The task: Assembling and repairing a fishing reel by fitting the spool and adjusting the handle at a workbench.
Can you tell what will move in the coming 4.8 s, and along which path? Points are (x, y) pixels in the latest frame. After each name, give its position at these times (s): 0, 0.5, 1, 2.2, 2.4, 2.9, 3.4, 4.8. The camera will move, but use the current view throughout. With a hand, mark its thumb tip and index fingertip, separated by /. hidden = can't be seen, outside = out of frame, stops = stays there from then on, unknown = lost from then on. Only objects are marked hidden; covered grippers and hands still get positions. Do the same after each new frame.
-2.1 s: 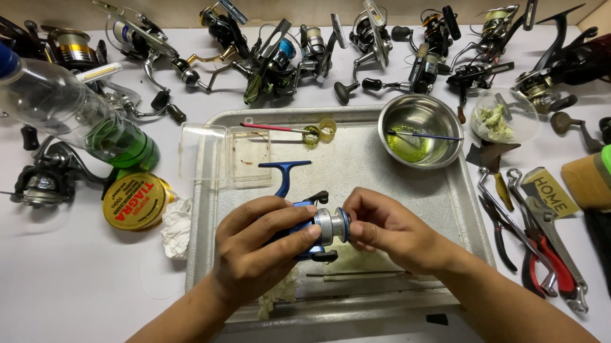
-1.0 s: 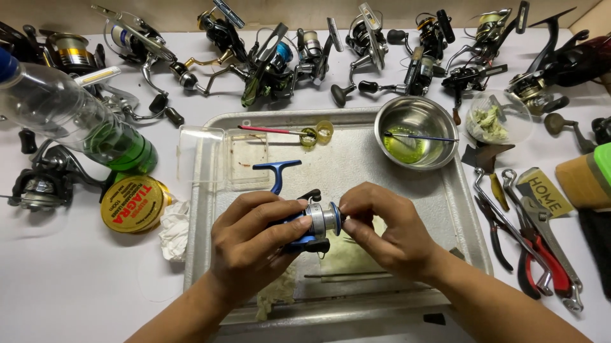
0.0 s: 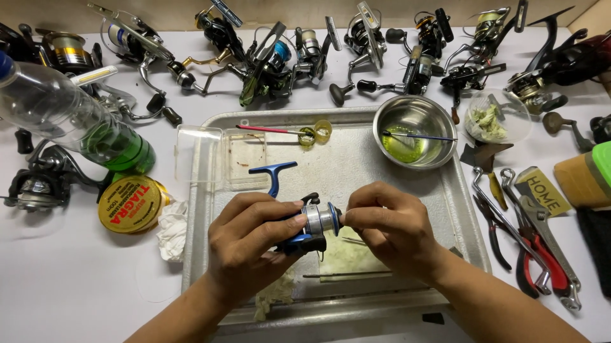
right hand: (352, 216)/(345, 218) (346, 227)/(346, 222) (350, 215)/(345, 212) (342, 224)/(344, 217) (344, 224)/(346, 217) (347, 218)/(343, 211) (346, 227)/(344, 216) (352, 224)/(350, 231)

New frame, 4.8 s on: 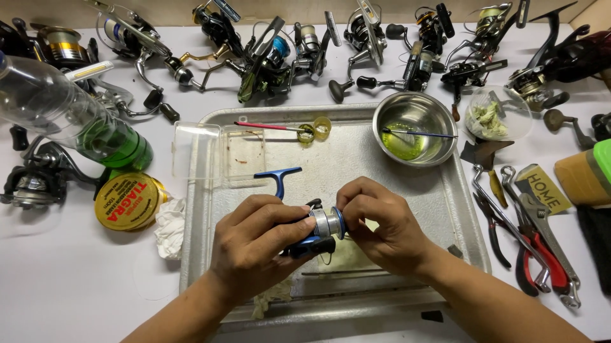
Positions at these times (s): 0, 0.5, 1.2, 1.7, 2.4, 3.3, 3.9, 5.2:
blue and silver spinning reel: (304, 225) (299, 219) (297, 216) (300, 220) (299, 221) (294, 226) (294, 225) (296, 235)
left hand: (321, 240)/(309, 223) (317, 237)/(305, 220) (310, 230)/(307, 216) (309, 235)/(309, 220) (315, 238)/(308, 220) (321, 251)/(295, 223) (319, 252)/(293, 224) (319, 255)/(293, 237)
right hand: (350, 222)/(349, 229) (343, 217)/(341, 224) (344, 205)/(341, 220) (343, 215)/(345, 223) (342, 222)/(338, 219) (342, 221)/(340, 218) (338, 209)/(339, 222) (341, 220)/(340, 228)

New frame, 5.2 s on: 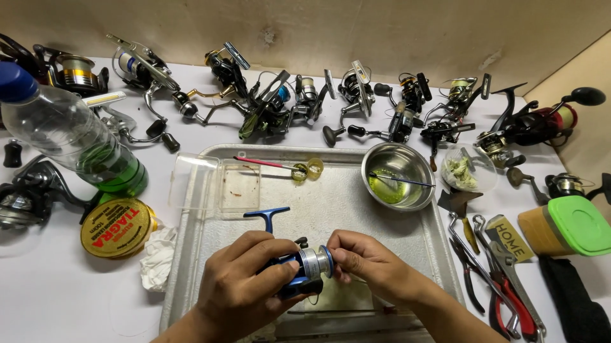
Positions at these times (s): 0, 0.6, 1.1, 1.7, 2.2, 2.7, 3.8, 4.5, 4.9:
right hand: (334, 255)/(331, 264) (332, 257)/(331, 252) (336, 250)/(335, 259) (333, 265)/(330, 263) (336, 253)/(334, 268) (337, 261)/(335, 254) (342, 253)/(337, 271) (341, 259)/(336, 252) (338, 266)/(341, 277)

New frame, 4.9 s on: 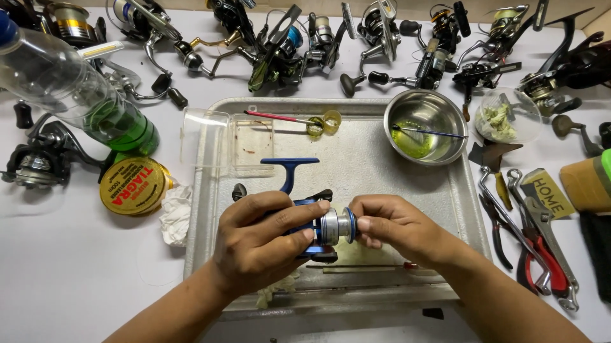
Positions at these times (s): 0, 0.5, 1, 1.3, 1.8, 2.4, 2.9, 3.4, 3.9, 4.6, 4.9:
left hand: (323, 246)/(302, 238) (319, 234)/(302, 233) (323, 252)/(300, 233) (322, 243)/(301, 233) (322, 243)/(303, 243) (322, 257)/(300, 240) (322, 250)/(304, 247) (330, 261)/(302, 240) (319, 254)/(303, 243) (332, 264)/(302, 240) (331, 265)/(299, 233)
right hand: (357, 224)/(359, 236) (357, 209)/(353, 219) (357, 221)/(355, 218) (356, 208)/(354, 227) (355, 229)/(360, 234) (361, 233)/(367, 227) (355, 214)/(358, 243) (353, 235)/(358, 227) (353, 224)/(359, 240) (356, 235)/(363, 233) (357, 237)/(362, 234)

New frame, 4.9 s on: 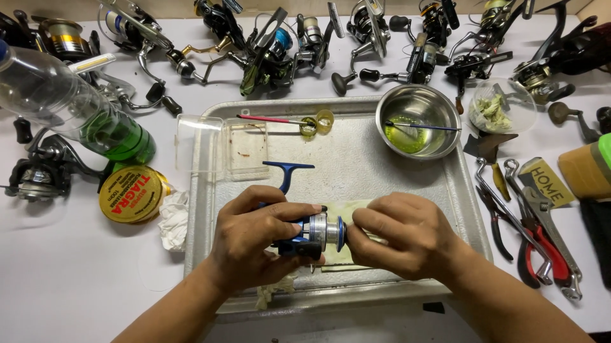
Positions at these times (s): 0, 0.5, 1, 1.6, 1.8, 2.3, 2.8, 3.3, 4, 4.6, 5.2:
left hand: (323, 263)/(291, 233) (318, 264)/(286, 241) (325, 267)/(294, 238) (319, 248)/(284, 224) (318, 257)/(289, 233) (324, 262)/(292, 232) (324, 258)/(290, 229) (316, 260)/(287, 236) (307, 261)/(291, 240) (319, 255)/(289, 231) (316, 254)/(293, 234)
right hand: (349, 234)/(354, 231) (346, 232)/(363, 247) (345, 242)/(353, 231) (353, 218)/(359, 229) (347, 217)/(355, 245) (347, 234)/(352, 229) (358, 221)/(358, 233) (343, 231)/(349, 238) (345, 228)/(349, 237) (348, 220)/(350, 220) (342, 221)/(349, 217)

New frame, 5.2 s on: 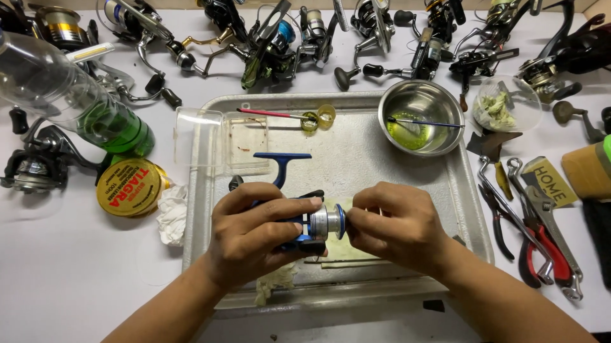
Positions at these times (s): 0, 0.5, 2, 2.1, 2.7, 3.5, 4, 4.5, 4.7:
left hand: (319, 252)/(295, 232) (313, 239)/(301, 244) (318, 255)/(299, 236) (318, 257)/(295, 236) (328, 249)/(296, 226) (325, 251)/(291, 228) (323, 258)/(301, 234) (327, 259)/(300, 235) (327, 254)/(298, 233)
right hand: (345, 219)/(352, 215) (350, 217)/(359, 236) (347, 216)/(356, 236) (348, 223)/(354, 237) (350, 212)/(346, 213) (351, 218)/(347, 217) (350, 220)/(357, 238) (351, 226)/(358, 233) (349, 227)/(352, 232)

